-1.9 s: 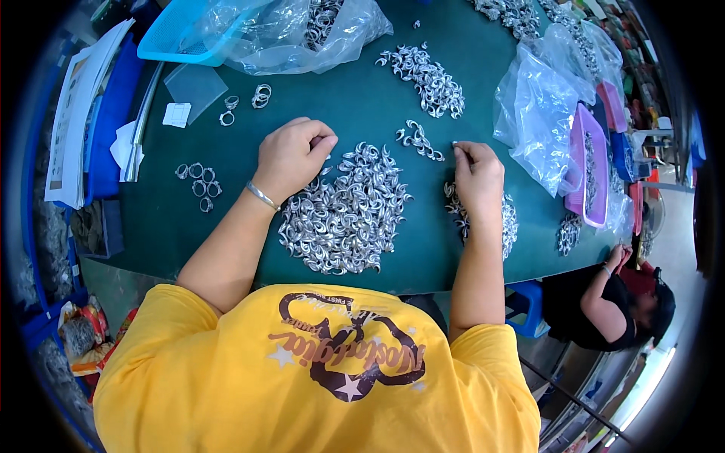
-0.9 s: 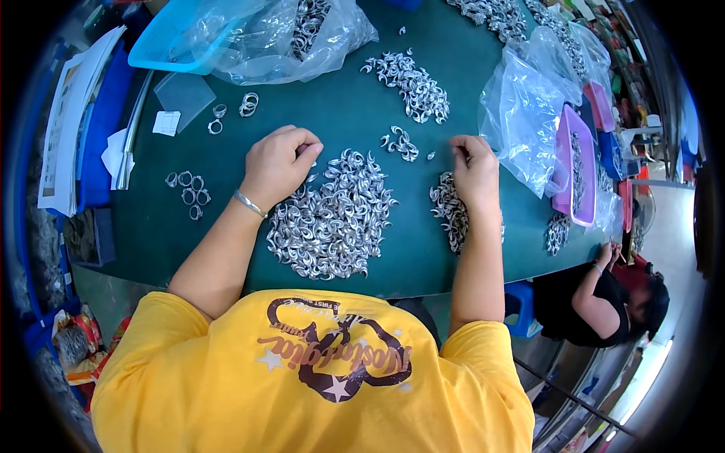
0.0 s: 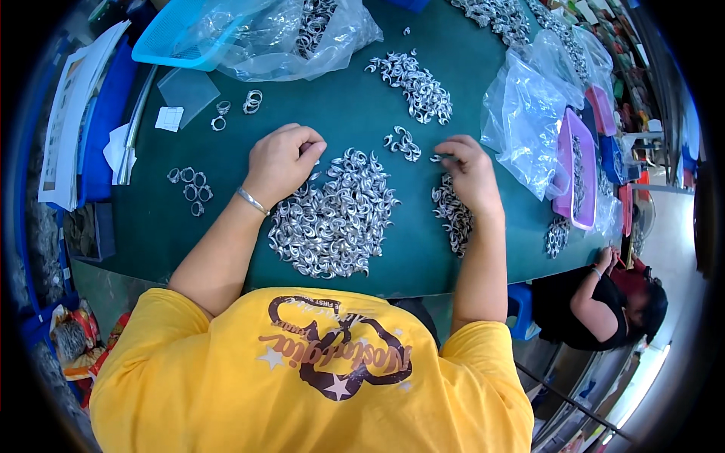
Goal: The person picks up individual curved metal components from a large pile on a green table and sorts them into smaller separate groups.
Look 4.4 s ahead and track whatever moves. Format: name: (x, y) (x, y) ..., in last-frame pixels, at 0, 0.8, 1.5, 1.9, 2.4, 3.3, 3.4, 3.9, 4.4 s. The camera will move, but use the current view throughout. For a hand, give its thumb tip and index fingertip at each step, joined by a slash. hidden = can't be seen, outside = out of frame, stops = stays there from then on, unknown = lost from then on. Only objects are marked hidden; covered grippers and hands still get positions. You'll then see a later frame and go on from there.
curved silver metal piece: hidden (414, 152) (422, 153) (434, 160) hidden hidden hidden hidden hidden
curved silver metal piece: hidden hidden hidden (416, 153) (413, 149) (389, 179) hidden hidden hidden
curved silver metal piece: hidden hidden hidden hidden hidden hidden hidden (404, 159) (418, 184)
right hand: (447, 156)/(443, 148) (441, 152)/(439, 147) (432, 157)/(431, 147) (437, 160)/(437, 153) (425, 153)/(425, 148) (396, 182)/(396, 177) (398, 167)/(396, 162) (412, 159)/(413, 153) (449, 173)/(444, 166)

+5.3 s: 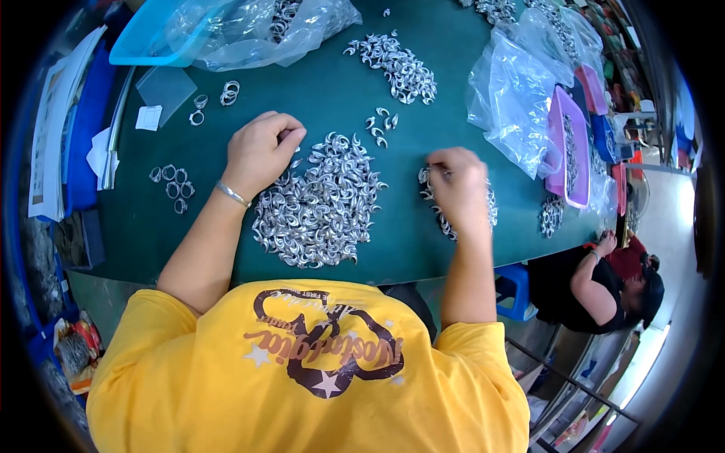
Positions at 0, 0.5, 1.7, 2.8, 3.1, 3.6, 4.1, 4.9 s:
right hand: (435, 166)/(432, 163) (396, 147)/(392, 142) (449, 162)/(447, 159) (423, 123)/(423, 117) (413, 129)/(413, 124) (405, 138)/(411, 135) (395, 130)/(393, 122) (463, 161)/(462, 156)

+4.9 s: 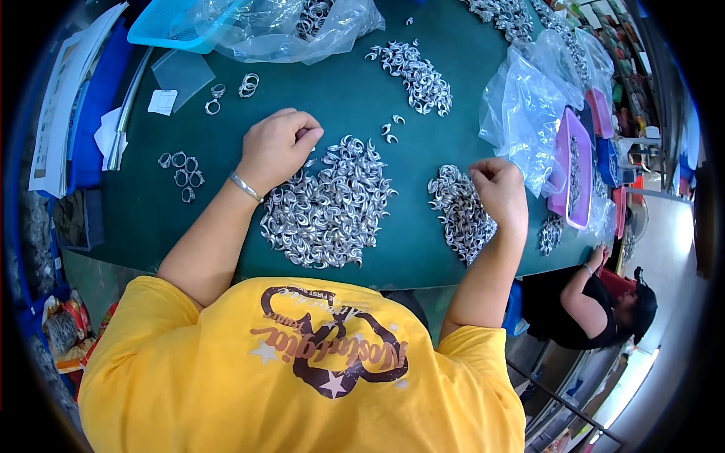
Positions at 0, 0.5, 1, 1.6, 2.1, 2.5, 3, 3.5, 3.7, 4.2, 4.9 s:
curved silver metal piece: (391, 138) (405, 149) (406, 157) (406, 157) hidden hidden hidden hidden hidden hidden hidden
curved silver metal piece: (399, 119) (399, 119) (399, 119) (399, 119) (399, 119) (403, 124) (381, 143) hidden hidden hidden hidden
curved silver metal piece: (386, 128) (386, 128) (386, 128) (386, 128) (386, 128) (386, 128) (386, 128) (397, 142) (383, 153) hidden hidden
right hand: (471, 174)/(471, 169) (413, 145)/(409, 140) (421, 147)/(420, 140) (422, 154)/(421, 147) (456, 159)/(451, 157) (419, 127)/(411, 118) (400, 142)/(395, 133) (411, 135)/(416, 129) (393, 147)/(397, 146) (430, 128)/(414, 113) (426, 136)/(427, 130)

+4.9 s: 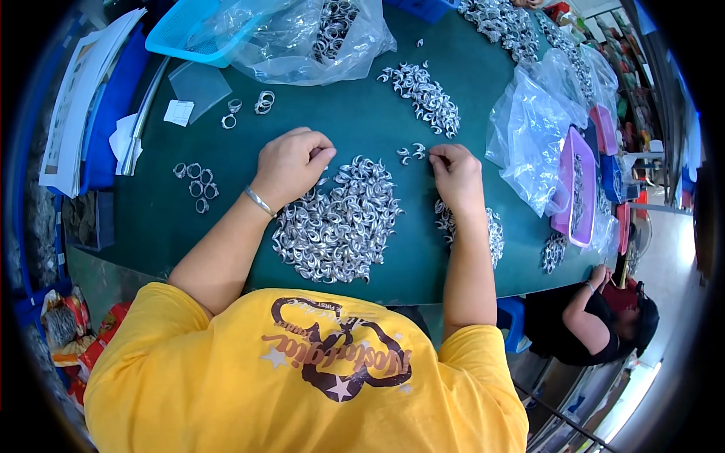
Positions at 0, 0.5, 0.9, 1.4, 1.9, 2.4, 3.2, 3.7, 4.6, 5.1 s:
curved silver metal piece: (419, 155) (439, 159) (444, 164) (444, 164) (467, 183) hidden hidden hidden hidden hidden
curved silver metal piece: (419, 146) (419, 146) (419, 146) (419, 146) (419, 146) (431, 159) hidden hidden hidden hidden
curved silver metal piece: hidden (418, 155) (418, 155) (418, 155) (418, 155) (418, 155) (392, 173) hidden hidden hidden
curved silver metal piece: (404, 160) (404, 160) (404, 160) (404, 160) (404, 160) (404, 160) (404, 160) (404, 160) (404, 160) (471, 188)
right hand: (433, 156)/(434, 150) (443, 158)/(442, 152) (453, 157)/(454, 153) (458, 164)/(458, 157) (465, 184)/(465, 180) (436, 158)/(436, 154) (402, 172)/(402, 168) (424, 163)/(425, 159) (438, 164)/(436, 157) (473, 187)/(472, 184)

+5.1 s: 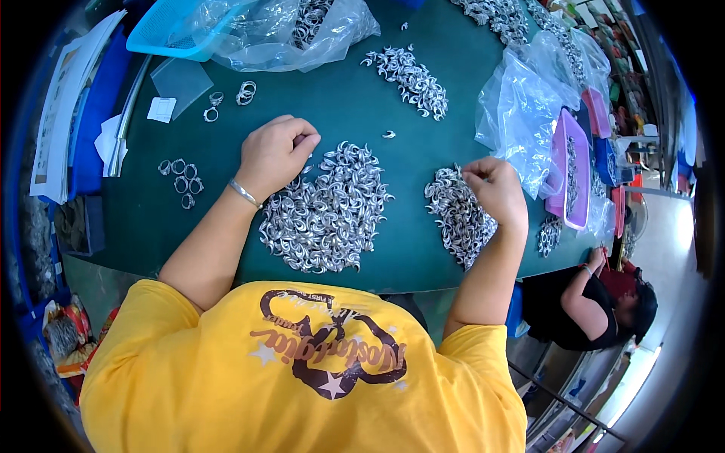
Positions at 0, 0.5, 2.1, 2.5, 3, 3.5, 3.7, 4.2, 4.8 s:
curved silver metal piece: (389, 134) (400, 143) hidden hidden hidden hidden hidden hidden hidden
right hand: (464, 171)/(464, 168) (409, 141)/(408, 134) (438, 148)/(434, 143) (422, 156)/(421, 150) (411, 142)/(413, 137) (403, 150)/(402, 145) (450, 156)/(448, 151) (408, 138)/(411, 133) (457, 164)/(455, 159)

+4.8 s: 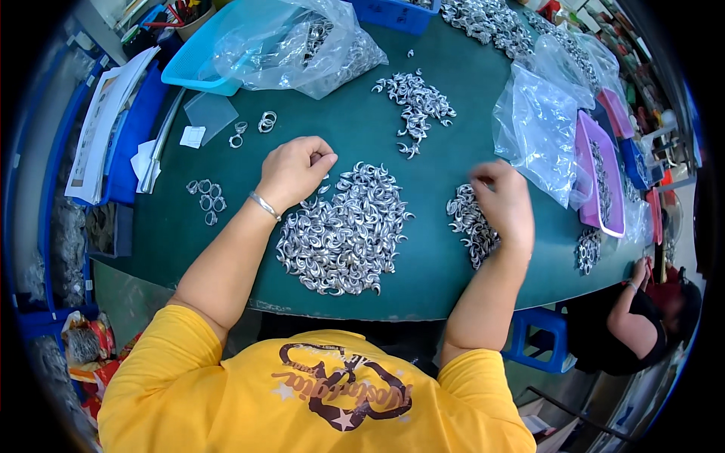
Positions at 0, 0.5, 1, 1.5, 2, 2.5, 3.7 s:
curved silver metal piece: (415, 148) (425, 165) (429, 174) hidden hidden hidden hidden
curved silver metal piece: hidden (406, 152) (406, 152) (414, 161) (421, 169) (473, 173) hidden
right hand: (477, 178)/(474, 174) (435, 167)/(431, 166) (433, 177)/(431, 169) (415, 165)/(419, 151) (434, 164)/(431, 158) (480, 174)/(478, 170) (411, 156)/(394, 143)

